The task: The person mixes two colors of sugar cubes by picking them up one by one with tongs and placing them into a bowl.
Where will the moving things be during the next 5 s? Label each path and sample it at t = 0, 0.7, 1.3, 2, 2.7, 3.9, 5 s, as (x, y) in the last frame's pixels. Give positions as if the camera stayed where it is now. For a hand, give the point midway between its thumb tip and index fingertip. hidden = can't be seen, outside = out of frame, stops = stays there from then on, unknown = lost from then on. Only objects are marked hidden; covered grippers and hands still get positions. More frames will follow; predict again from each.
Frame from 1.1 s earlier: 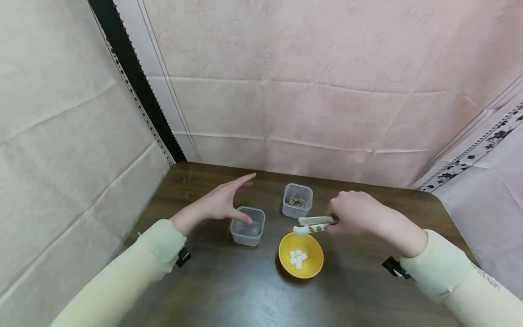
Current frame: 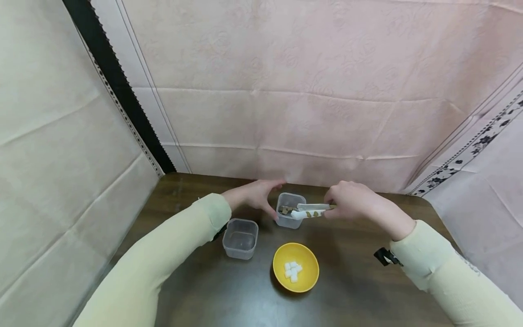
white patterned tongs: (312, 211) (307, 204) (303, 204) (295, 204) (290, 204) stops
right hand: (327, 214) (320, 209) (315, 208) (307, 205) (300, 205) (296, 203) (295, 205)

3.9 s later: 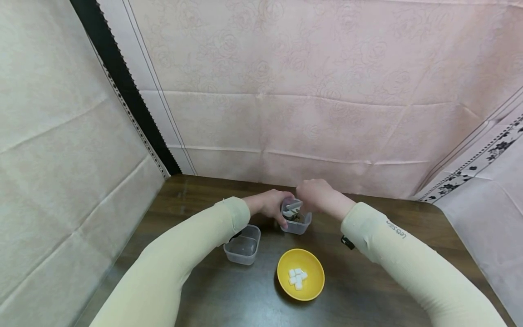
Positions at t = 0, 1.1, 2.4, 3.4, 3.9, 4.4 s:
white patterned tongs: (293, 209) (294, 210) (304, 210) (316, 228) (320, 251) (314, 262)
brown sugar cube: hidden hidden hidden (297, 227) (299, 250) (298, 263)
right hand: (302, 207) (301, 209) (318, 211) (337, 232) (339, 255) (333, 266)

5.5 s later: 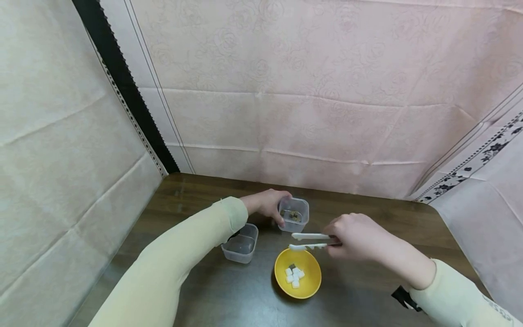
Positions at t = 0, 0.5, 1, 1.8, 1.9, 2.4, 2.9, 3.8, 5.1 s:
white patterned tongs: (313, 241) (315, 216) (306, 208) (297, 207) (296, 207) (295, 209) (294, 210) (303, 208) (315, 244)
right hand: (332, 246) (333, 221) (321, 211) (305, 209) (305, 208) (303, 208) (302, 209) (317, 209) (335, 244)

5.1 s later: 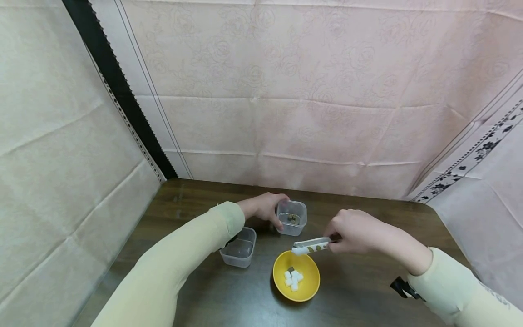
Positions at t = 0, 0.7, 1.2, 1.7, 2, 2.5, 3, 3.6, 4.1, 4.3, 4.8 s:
white patterned tongs: (312, 245) (312, 259) (311, 261) (314, 255) (314, 239) (311, 213) (305, 209) (299, 209) (296, 210) (295, 211) (292, 212)
brown sugar cube: (296, 248) (297, 265) stops
right hand: (332, 245) (330, 259) (328, 261) (332, 255) (335, 240) (328, 216) (321, 210) (311, 207) (307, 208) (305, 208) (302, 208)

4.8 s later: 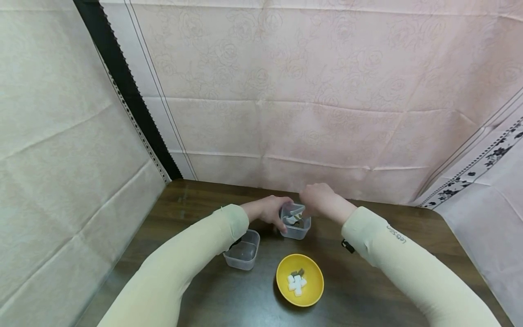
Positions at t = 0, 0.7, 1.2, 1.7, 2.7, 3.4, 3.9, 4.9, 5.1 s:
white patterned tongs: (296, 215) (296, 215) (294, 216) (294, 216) (309, 215) (315, 229) (318, 248) (316, 264) (316, 266)
brown sugar cube: hidden hidden hidden hidden hidden (297, 230) (299, 249) (302, 271) (304, 274)
right hand: (306, 211) (306, 211) (305, 213) (305, 214) (324, 217) (334, 233) (337, 250) (331, 266) (330, 266)

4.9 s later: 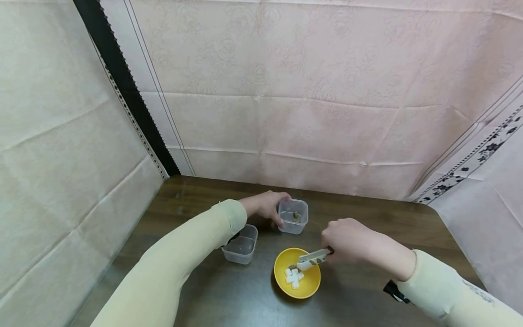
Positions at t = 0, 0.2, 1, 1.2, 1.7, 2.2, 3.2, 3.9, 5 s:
white patterned tongs: (314, 258) (313, 260) (316, 229) (314, 219) (308, 207) (299, 209) (295, 213) stops
right hand: (328, 259) (327, 259) (334, 230) (331, 221) (323, 208) (312, 206) (303, 208) stops

